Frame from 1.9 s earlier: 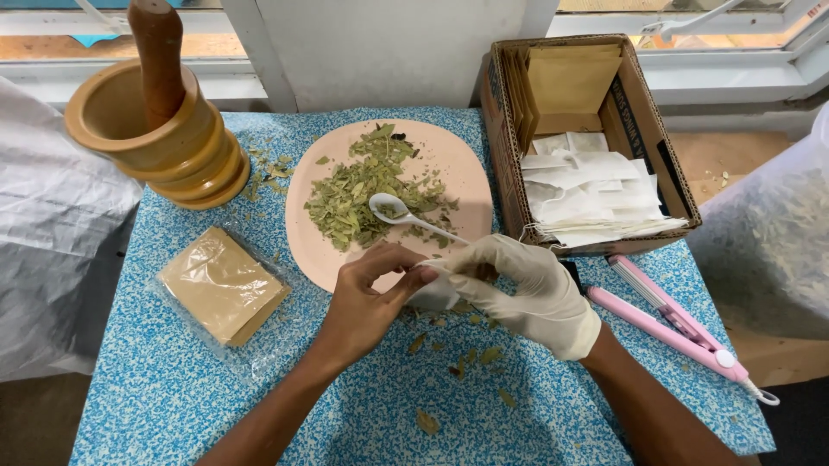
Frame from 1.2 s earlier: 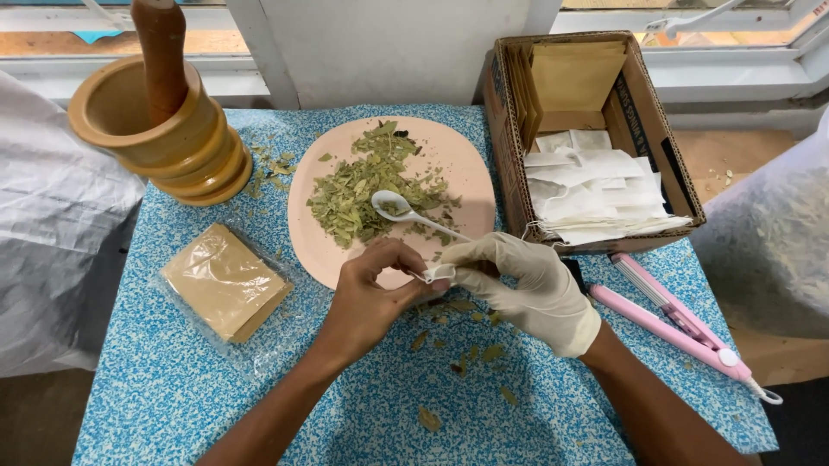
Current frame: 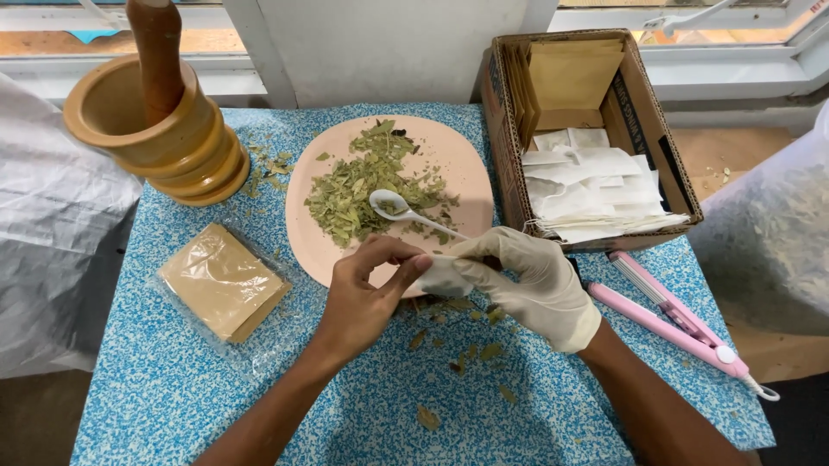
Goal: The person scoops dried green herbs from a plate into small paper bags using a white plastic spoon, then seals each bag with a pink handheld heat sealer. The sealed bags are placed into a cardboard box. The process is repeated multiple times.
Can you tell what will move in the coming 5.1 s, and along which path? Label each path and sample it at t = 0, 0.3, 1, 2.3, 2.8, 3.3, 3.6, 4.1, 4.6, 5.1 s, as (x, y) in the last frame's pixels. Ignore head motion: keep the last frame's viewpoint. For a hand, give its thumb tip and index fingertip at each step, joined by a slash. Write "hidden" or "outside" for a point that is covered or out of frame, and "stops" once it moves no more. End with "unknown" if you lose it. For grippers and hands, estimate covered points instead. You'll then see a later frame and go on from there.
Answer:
pink handheld heat sealer: (670, 318) (670, 318) (670, 318) (670, 318) (670, 318) (670, 318) (661, 314) (660, 339) (512, 276) (507, 285)
left hand: (421, 259)/(425, 264) (436, 272)/(435, 273) (428, 264)/(434, 262) (436, 279)/(438, 272) (433, 270)/(436, 265) (433, 276)/(435, 261) (433, 275)/(433, 261) (422, 264)/(423, 247) (429, 269)/(429, 253) (435, 278)/(437, 266)
right hand: (457, 263)/(450, 256) (429, 280)/(422, 264) (464, 259)/(460, 246) (450, 264)/(447, 256) (450, 266)/(447, 248) (567, 311)/(580, 266) (619, 327)/(671, 268) (631, 357)/(642, 288) (476, 299)/(483, 215) (480, 309)/(487, 232)

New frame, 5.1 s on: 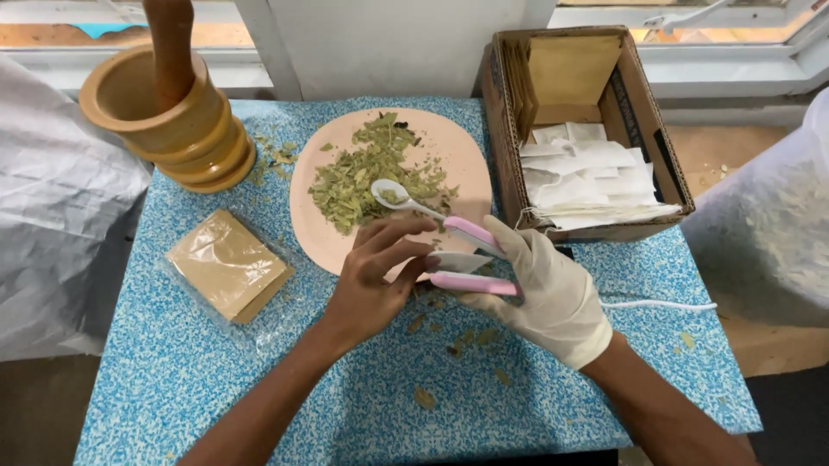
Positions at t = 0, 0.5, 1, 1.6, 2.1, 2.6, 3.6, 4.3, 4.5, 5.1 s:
small white herb-filled tea bag: (459, 263) (464, 268) (462, 271) (460, 275) (457, 284) stops
left hand: (436, 263)/(438, 251) (433, 267)/(443, 263) (438, 273)/(447, 262) (439, 273)/(450, 258) (440, 274)/(450, 257) (446, 278)/(453, 264) (441, 272)/(443, 275) stops
right hand: (479, 295)/(487, 220) (471, 293)/(486, 223) (480, 285)/(470, 237) (469, 289)/(476, 245) (480, 289)/(477, 243) (477, 296)/(479, 252) (477, 295)/(490, 249) (471, 296)/(489, 255) stops

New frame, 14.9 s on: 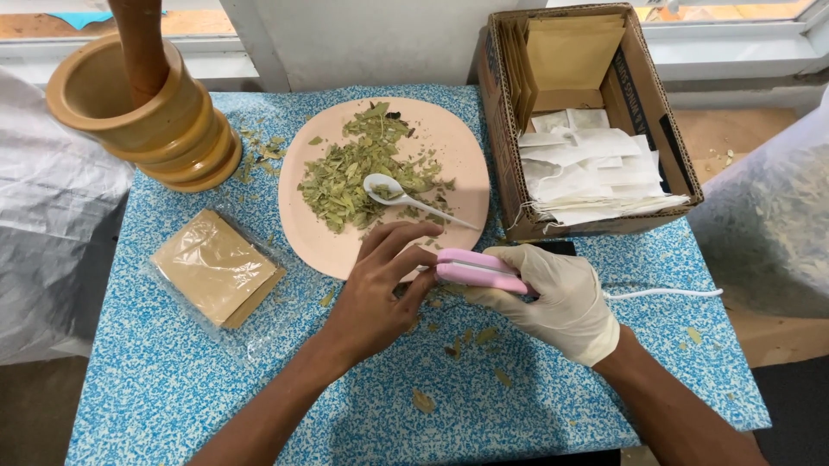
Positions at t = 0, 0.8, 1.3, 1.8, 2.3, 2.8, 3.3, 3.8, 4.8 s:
small white herb-filled tea bag: (452, 287) (451, 287) (452, 286) (451, 286) (457, 271) (445, 248) (445, 247) (451, 253) (459, 255)
pink handheld heat sealer: (504, 274) (503, 274) (503, 274) (503, 274) (518, 266) (568, 290) (661, 300) (673, 309) (673, 309)
left hand: (437, 267)/(436, 269) (440, 266)/(437, 268) (441, 266)/(437, 268) (438, 265)/(437, 269) (436, 262)/(435, 267) (425, 253)/(425, 242) (424, 254)/(426, 238) (433, 261)/(433, 243) (434, 250)/(443, 246)
right hand: (468, 293)/(487, 258) (466, 295)/(486, 260) (467, 293)/(487, 260) (463, 293)/(485, 260) (473, 297)/(496, 233) (523, 323)/(523, 246) (619, 317)/(656, 254) (497, 289)/(509, 207) (454, 260)/(450, 249)

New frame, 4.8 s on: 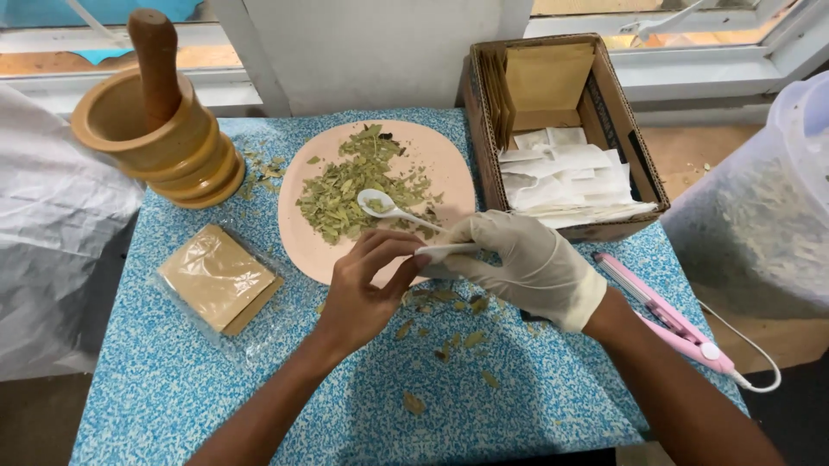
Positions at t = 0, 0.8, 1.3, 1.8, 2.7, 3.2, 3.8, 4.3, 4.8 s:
small white herb-filled tea bag: (443, 259) (399, 264) (397, 259) (382, 257) (253, 213) (248, 212) (246, 211) (330, 232) (401, 251)
brown paper envelope: hidden hidden hidden hidden hidden hidden (259, 306) (422, 267) (435, 295)
left hand: (421, 256)/(429, 251) (395, 269)/(395, 227) (382, 262)/(399, 259) (382, 268)/(384, 260) (254, 222)/(257, 220) (249, 221)/(251, 218) (253, 218)/(247, 218) (339, 241)/(337, 233) (413, 261)/(414, 259)
right hand: (438, 263)/(435, 253) (395, 274)/(393, 261) (388, 253)/(393, 252) (386, 256)/(391, 242) (238, 287)/(248, 292) (244, 290)/(265, 296) (303, 313)/(275, 302) (454, 243)/(453, 228) (453, 266)/(447, 255)

